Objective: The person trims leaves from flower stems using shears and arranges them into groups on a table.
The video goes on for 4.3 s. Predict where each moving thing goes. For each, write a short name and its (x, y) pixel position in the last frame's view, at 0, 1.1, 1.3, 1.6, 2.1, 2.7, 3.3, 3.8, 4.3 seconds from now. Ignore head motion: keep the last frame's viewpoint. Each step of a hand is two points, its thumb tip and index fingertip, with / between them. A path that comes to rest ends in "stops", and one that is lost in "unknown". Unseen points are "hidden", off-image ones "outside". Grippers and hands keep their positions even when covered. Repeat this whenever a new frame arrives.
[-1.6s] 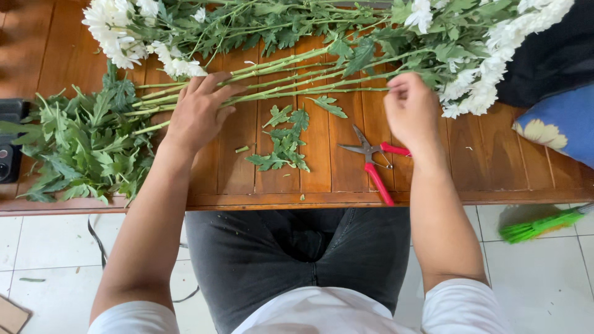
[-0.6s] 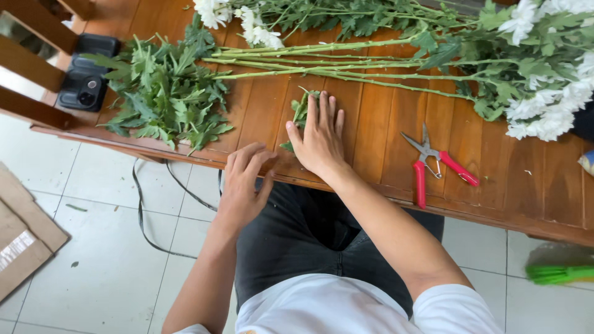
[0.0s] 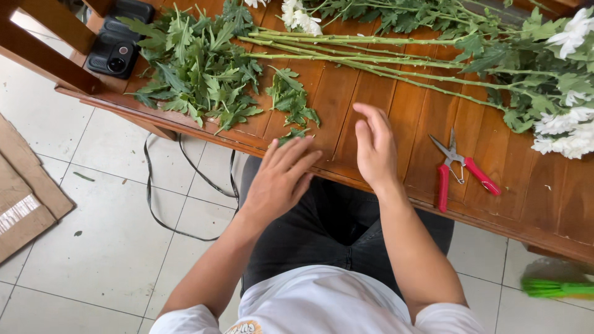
small clump of cut leaves: (291, 98) (265, 73) hidden hidden hidden hidden hidden hidden hidden
bunch of leafy white flower stems: (381, 11) (381, 11) (381, 11) (381, 11) outside outside outside (462, 74) (422, 104)
left hand: (311, 172)/(318, 150) (306, 97)/(297, 85) (341, 88)/(341, 77) (388, 28)/(398, 14) outside outside (435, 64)/(438, 59) (443, 48)/(451, 36) (425, 88)/(451, 77)
right hand: (358, 120)/(352, 103) (377, 160)/(371, 149) (385, 161)/(374, 152) (426, 143)/(414, 141) outside outside unknown

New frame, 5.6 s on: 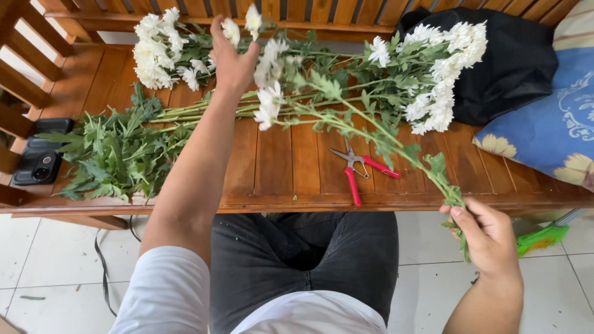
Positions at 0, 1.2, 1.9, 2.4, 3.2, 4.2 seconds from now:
red-handled shears: (357, 165) (357, 165) (357, 165) (357, 165) (357, 165) (373, 225)
bunch of leafy white flower stems: (357, 116) (398, 117) (316, 145) (309, 145) (337, 137) (342, 152)
left hand: (257, 45)/(230, 18) (339, 230)/(339, 197) (204, 230)/(233, 234) (189, 239)/(198, 248) (212, 196)/(211, 199) (229, 163)/(229, 161)
right hand: (456, 207)/(443, 209) (401, 113)/(391, 112) (351, 122)/(329, 114) (337, 110)/(332, 101) (379, 126)/(378, 124) (359, 238)/(366, 209)

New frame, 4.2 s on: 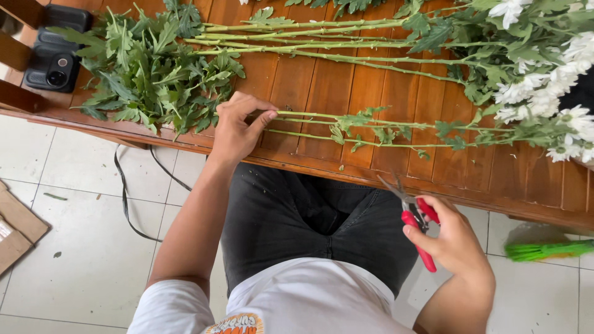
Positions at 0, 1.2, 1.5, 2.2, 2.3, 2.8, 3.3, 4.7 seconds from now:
red-handled shears: (415, 212) (335, 180) (330, 176) (329, 177) (329, 178) (331, 177) (342, 181) (381, 197)
bunch of leafy white flower stems: (422, 133) (397, 130) (395, 130) (394, 129) (395, 129) (395, 125) (396, 122) (429, 143)
left hand: (277, 113)/(277, 112) (288, 143)/(286, 147) (289, 142)/(286, 148) (291, 141)/(276, 149) (291, 140)/(276, 149) (290, 139)/(276, 148) (289, 138)/(283, 141) (310, 142)/(310, 143)
right hand: (404, 229)/(417, 198) (326, 198)/(350, 171) (322, 195)/(343, 166) (327, 196)/(338, 166) (327, 196)/(338, 165) (327, 193)/(337, 167) (337, 198)/(345, 173) (372, 218)/(387, 189)

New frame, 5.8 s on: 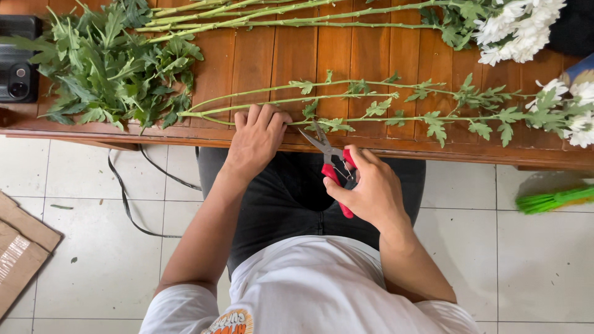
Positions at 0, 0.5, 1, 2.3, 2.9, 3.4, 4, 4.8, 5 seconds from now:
red-handled shears: (335, 161) (329, 152) (325, 144) (339, 165) (339, 162) (331, 149) (350, 162) (350, 151) (348, 152)
bunch of leafy white flower stems: (394, 104) (381, 97) (374, 97) (395, 102) (391, 101) (385, 100) (392, 99) stops
left hand: (285, 124)/(283, 122) (282, 120)/(283, 119) (282, 121)/(274, 131) (295, 124)/(285, 123) stops
right hand: (326, 183)/(344, 155) (320, 172)/(342, 151) (318, 160)/(339, 148) (330, 187)/(351, 153) (329, 182)/(354, 150) (319, 169)/(345, 141) (343, 181)/(355, 156) (343, 170)/(364, 149) (340, 170)/(363, 148)

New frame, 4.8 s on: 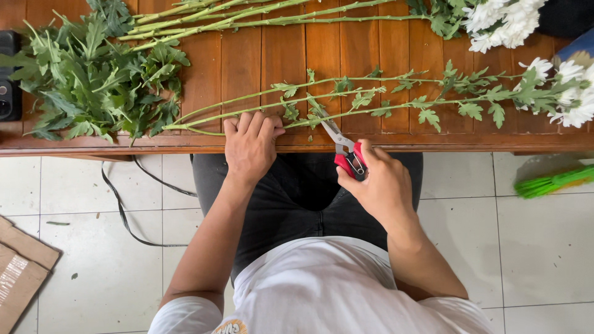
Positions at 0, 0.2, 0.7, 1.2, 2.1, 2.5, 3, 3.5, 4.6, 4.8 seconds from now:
red-handled shears: (345, 150) (343, 151) (376, 165) (383, 163) (371, 154) (370, 152) (367, 143) (371, 141) (401, 150) (396, 140)
bunch of leafy white flower stems: (383, 94) (384, 95) (389, 94) (395, 95) (388, 97) (386, 95) (383, 94) (391, 93) stops
left hand: (285, 126)/(275, 127) (285, 125)/(274, 127) (284, 122)/(275, 123) (319, 128)/(316, 121) (331, 117)/(328, 114) (330, 116)/(327, 114) (327, 119)/(329, 118) (329, 118)/(330, 116) (329, 115)/(327, 109) (330, 116)/(328, 110)
right hand: (339, 169)/(359, 147) (337, 170)/(358, 146) (370, 189)/(379, 160) (374, 184)/(388, 154) (360, 174)/(382, 145) (360, 172)/(379, 151) (361, 161)/(377, 145) (369, 161)/(380, 140) (386, 170)/(418, 144) (380, 159)/(413, 132)

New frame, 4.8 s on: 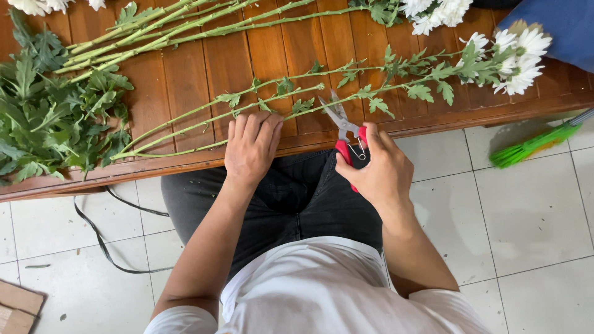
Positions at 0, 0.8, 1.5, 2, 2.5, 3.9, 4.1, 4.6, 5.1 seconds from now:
red-handled shears: (350, 135) (345, 145) (367, 146) (366, 139) (366, 135) (389, 133) (388, 132) (375, 143) (398, 140)
left hand: (280, 121)/(277, 116) (278, 120)/(277, 114) (278, 121)/(273, 119) (278, 121)/(273, 118) (278, 120)/(274, 116) (283, 124)/(282, 120) (283, 123)/(281, 119) (275, 117)/(271, 113) (267, 118)/(265, 121)
right hand: (337, 157)/(364, 126) (336, 164)/(352, 140) (355, 164)/(374, 143) (354, 159)/(373, 145) (357, 152)/(373, 140) (374, 151)/(400, 139) (375, 148)/(398, 136) (368, 163)/(383, 141) (388, 162)/(403, 141)

